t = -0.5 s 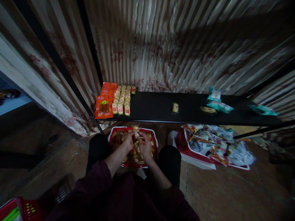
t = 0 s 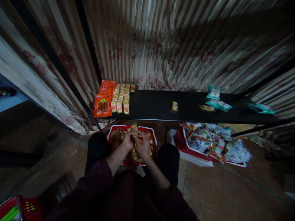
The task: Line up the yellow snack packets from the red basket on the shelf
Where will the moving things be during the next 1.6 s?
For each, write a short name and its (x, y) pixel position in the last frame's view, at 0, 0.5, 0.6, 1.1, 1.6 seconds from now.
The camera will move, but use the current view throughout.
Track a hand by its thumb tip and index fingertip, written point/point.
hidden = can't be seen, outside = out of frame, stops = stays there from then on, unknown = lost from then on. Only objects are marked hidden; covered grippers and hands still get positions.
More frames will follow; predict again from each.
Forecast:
yellow snack packet: (135, 131) (136, 131) (137, 131) (139, 131) (142, 127)
right hand: (137, 136)/(136, 132) (139, 136)/(138, 132) (140, 136)/(139, 133) (142, 136)/(140, 133) (142, 132)/(142, 130)

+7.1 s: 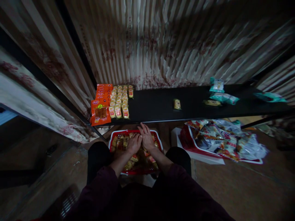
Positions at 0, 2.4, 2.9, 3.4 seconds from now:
left hand: (141, 137)/(143, 137) (136, 133)/(135, 136) unknown
right hand: (143, 138)/(138, 130) (145, 142)/(141, 140) (142, 144)/(143, 140) (142, 144)/(142, 138)

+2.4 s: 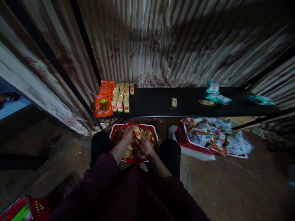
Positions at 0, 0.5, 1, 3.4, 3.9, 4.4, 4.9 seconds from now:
yellow snack packet: (137, 133) (138, 131) (138, 130) (138, 130) (139, 131) (141, 127) (141, 116)
right hand: (143, 133)/(139, 131) (140, 134)/(141, 132) (140, 134)/(140, 130) (140, 137)/(139, 132) (139, 137)/(140, 132) (144, 131)/(143, 129) (144, 120)/(143, 119)

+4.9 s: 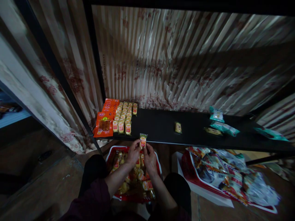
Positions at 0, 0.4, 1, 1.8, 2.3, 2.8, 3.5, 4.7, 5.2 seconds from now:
yellow snack packet: (143, 141) (142, 133) (141, 124) (138, 115) (137, 114) (136, 113) stops
left hand: (141, 148)/(142, 142) (138, 142)/(140, 136) (139, 132)/(140, 127) unknown
right hand: (145, 147)/(144, 144) (144, 139)/(143, 137) (143, 129)/(143, 127) (139, 121)/(139, 118) unknown

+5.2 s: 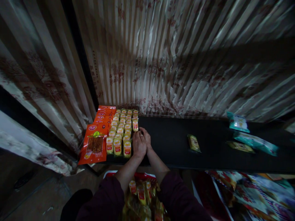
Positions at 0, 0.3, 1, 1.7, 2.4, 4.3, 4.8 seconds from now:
yellow snack packet: hidden hidden hidden hidden (147, 211) (143, 208) (140, 209)
left hand: (140, 136)/(141, 132) (141, 144)/(142, 140) (140, 183)/(140, 173) outside (141, 214)/(141, 211) outside/(141, 206) (134, 211)/(132, 199)
right hand: (140, 134)/(139, 128) (141, 142)/(139, 136) (140, 177)/(134, 169) (157, 220)/(150, 214) (155, 218)/(153, 202) (148, 213)/(146, 201) (149, 213)/(148, 207)

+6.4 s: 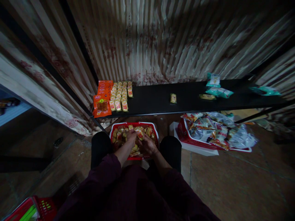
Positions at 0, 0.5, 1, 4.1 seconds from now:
yellow snack packet: (140, 134) (140, 132) (138, 135) (138, 125)
right hand: (143, 136)/(143, 132) (143, 136)/(142, 132) (140, 137)/(139, 134) (140, 130)/(139, 126)

